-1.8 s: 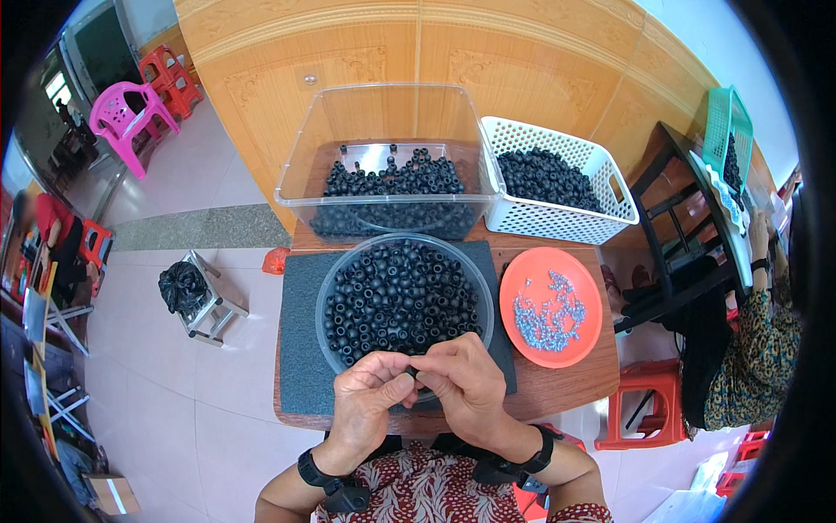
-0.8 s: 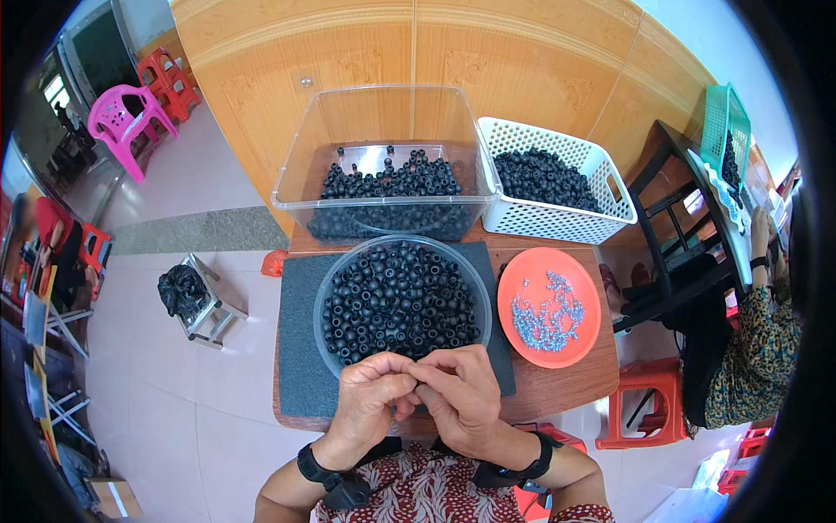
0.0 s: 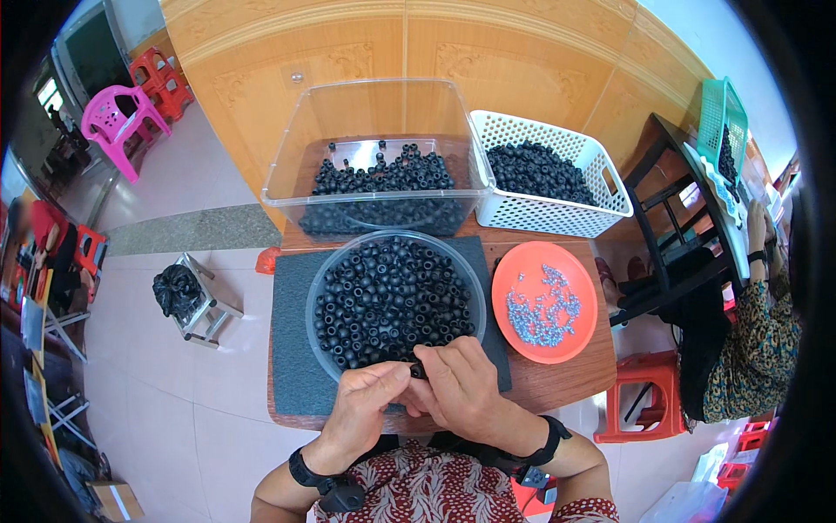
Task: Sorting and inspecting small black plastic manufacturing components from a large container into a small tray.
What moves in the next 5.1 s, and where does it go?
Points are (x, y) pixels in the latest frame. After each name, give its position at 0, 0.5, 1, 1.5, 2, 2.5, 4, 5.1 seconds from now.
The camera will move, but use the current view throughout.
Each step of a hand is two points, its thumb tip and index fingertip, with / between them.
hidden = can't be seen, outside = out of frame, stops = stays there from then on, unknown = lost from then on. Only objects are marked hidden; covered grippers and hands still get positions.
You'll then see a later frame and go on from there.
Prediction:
black plastic bead: hidden hidden hidden hidden hidden hidden (396, 360) (412, 370)
left hand: (401, 369)/(427, 376) (415, 375)/(432, 376) (356, 343)/(369, 338) (355, 336)/(352, 320) (373, 331)/(377, 311) (352, 353)/(356, 336) (401, 376)/(406, 345) (419, 380)/(410, 362)
right hand: (419, 379)/(425, 347) (433, 397)/(427, 360) (512, 270)/(511, 254) (519, 239)/(521, 226) (467, 321)/(466, 308) (448, 338)/(442, 326) (411, 363)/(406, 343) (427, 375)/(433, 362)

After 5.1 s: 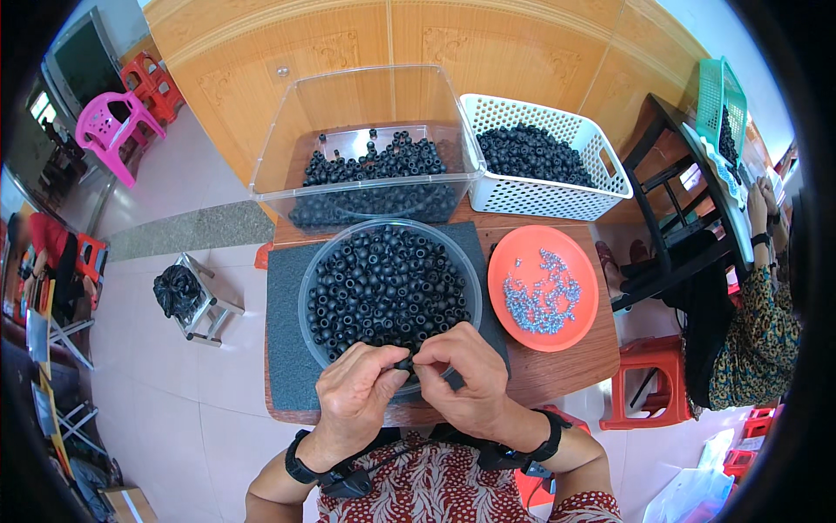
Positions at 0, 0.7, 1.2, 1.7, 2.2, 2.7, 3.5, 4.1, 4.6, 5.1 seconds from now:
black plastic bead: (404, 363) (392, 345) (391, 345) (397, 351) (408, 357) (420, 365) (385, 340) (385, 342) (403, 362) (413, 371)
left hand: (411, 373)/(402, 355) (388, 350)/(398, 341) (379, 341)/(393, 343) (388, 347)/(401, 348) (400, 354)/(415, 354) (409, 363)/(420, 354) (373, 340)/(392, 336) (374, 343)/(394, 338) (396, 368)/(405, 353) (401, 375)/(415, 359)
right hand: (421, 368)/(425, 354) (418, 381)/(423, 374) (495, 325)/(493, 312) (510, 271)/(510, 268) (510, 270)/(504, 267) (426, 353)/(423, 342) (422, 383)/(411, 366) (396, 389)/(385, 362) (421, 362)/(417, 351) (426, 369)/(417, 357)

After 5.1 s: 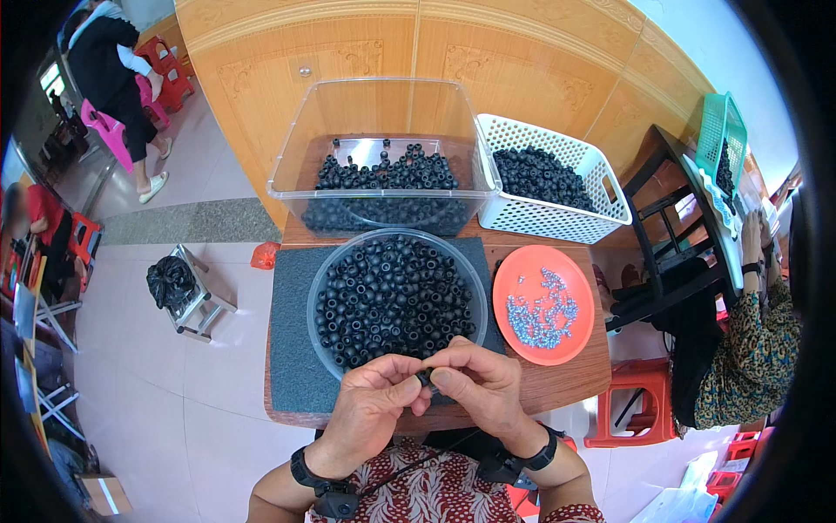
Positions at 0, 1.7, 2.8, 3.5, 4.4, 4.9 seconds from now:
left hand: (413, 379)/(425, 366) (415, 378)/(420, 367) (425, 393)/(443, 395) (380, 349)/(384, 337) (373, 355)/(374, 346) (392, 375)/(396, 352)
right hand: (437, 375)/(428, 363) (425, 394)/(429, 359) (436, 403)/(441, 372) (564, 169)/(582, 137) (510, 342)/(514, 330) (426, 381)/(427, 366)

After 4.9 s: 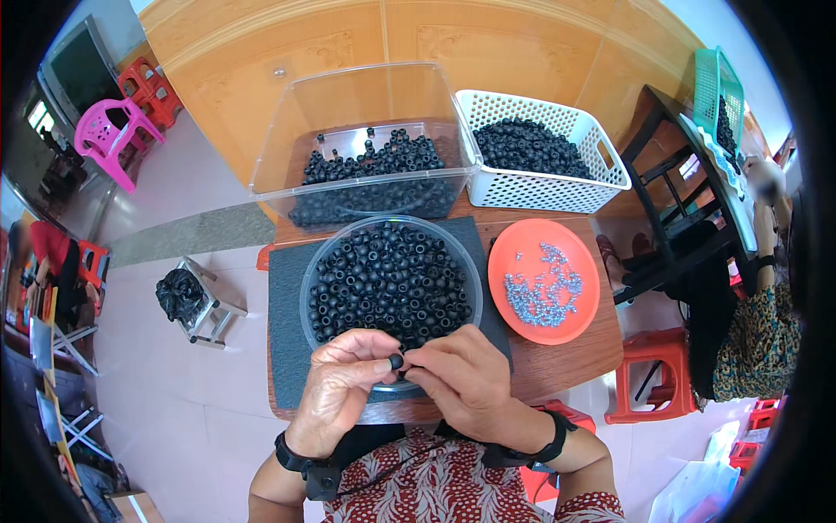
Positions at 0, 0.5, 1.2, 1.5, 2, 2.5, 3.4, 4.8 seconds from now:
black plastic bead: (396, 361) (417, 378) (406, 373) (405, 371) (405, 370) (407, 370) (414, 366) (413, 385)
left hand: (385, 365)/(388, 342) (410, 379)/(418, 365) (406, 377)/(409, 366) (407, 373)/(406, 364) (403, 370)/(403, 364) (405, 369)/(405, 363) (410, 366)/(413, 357) (410, 388)/(417, 373)
right hand: (419, 370)/(417, 354) (425, 384)/(435, 374) (548, 277)/(547, 272) (543, 275)/(541, 267) (550, 269)/(545, 263) (548, 272)/(547, 267) (518, 298)/(521, 297) (421, 381)/(429, 377)

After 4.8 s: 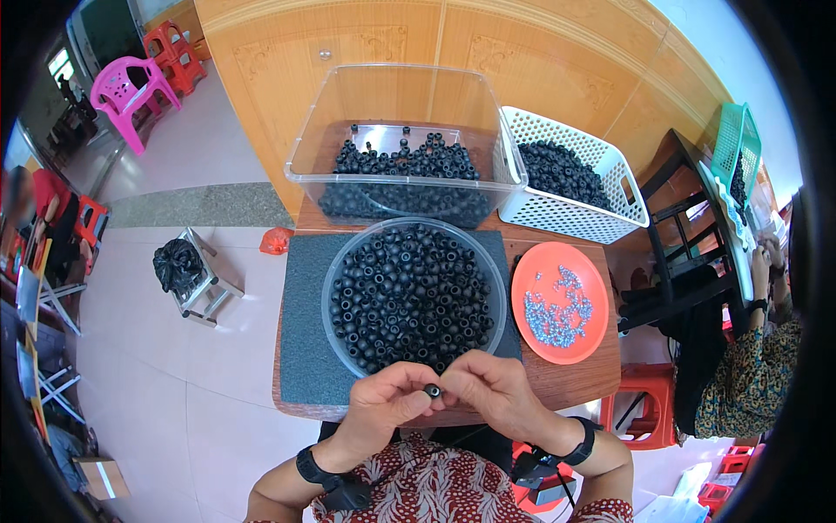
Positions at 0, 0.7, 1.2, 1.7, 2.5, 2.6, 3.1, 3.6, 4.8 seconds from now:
black plastic bead: (432, 391) (351, 356) (339, 353) (386, 345) (407, 348) (408, 349) (431, 364) (435, 372) (441, 372)
left hand: (431, 394)/(436, 380) (346, 357)/(352, 350) (333, 355)/(338, 348) (383, 348)/(385, 333) (409, 352)/(407, 339) (408, 355)/(408, 342) (429, 372)/(428, 353) (433, 378)/(436, 356) (438, 376)/(442, 358)
right hand: (442, 387)/(448, 384) (410, 313)/(410, 310) (407, 313)/(414, 306) (407, 367)/(404, 354) (426, 373)/(423, 356) (428, 369)/(428, 356) (446, 368)/(452, 354) (448, 377)/(450, 364) (459, 376)/(455, 362)

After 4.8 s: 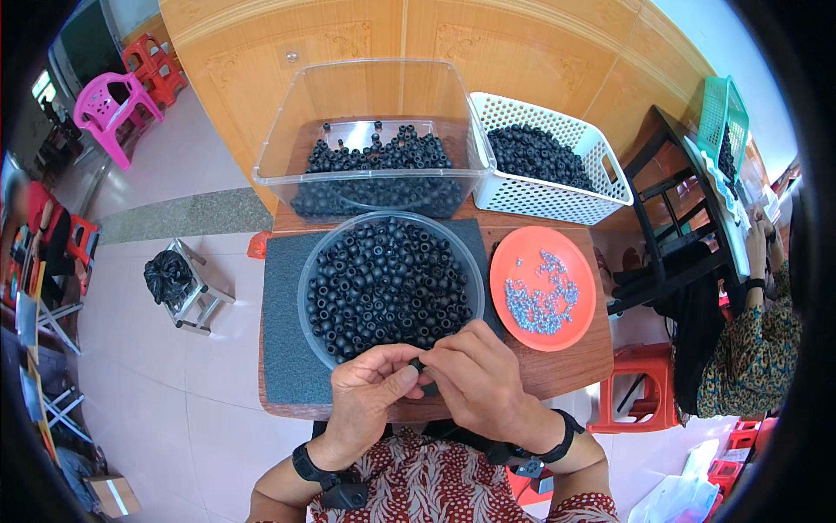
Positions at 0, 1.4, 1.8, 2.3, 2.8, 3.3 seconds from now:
black plastic bead: (417, 366) (431, 366) (429, 371) (432, 377) (471, 335) (507, 293)
left hand: (415, 370)/(418, 351) (422, 369)/(435, 362) (422, 373)/(434, 364) (436, 383)/(431, 372) (441, 387)/(435, 378) (355, 343)/(360, 336)
right hand: (435, 369)/(428, 355) (433, 378)/(439, 345) (434, 388)/(437, 352) (449, 394)/(450, 364) (447, 404)/(449, 383) (489, 305)/(505, 304)

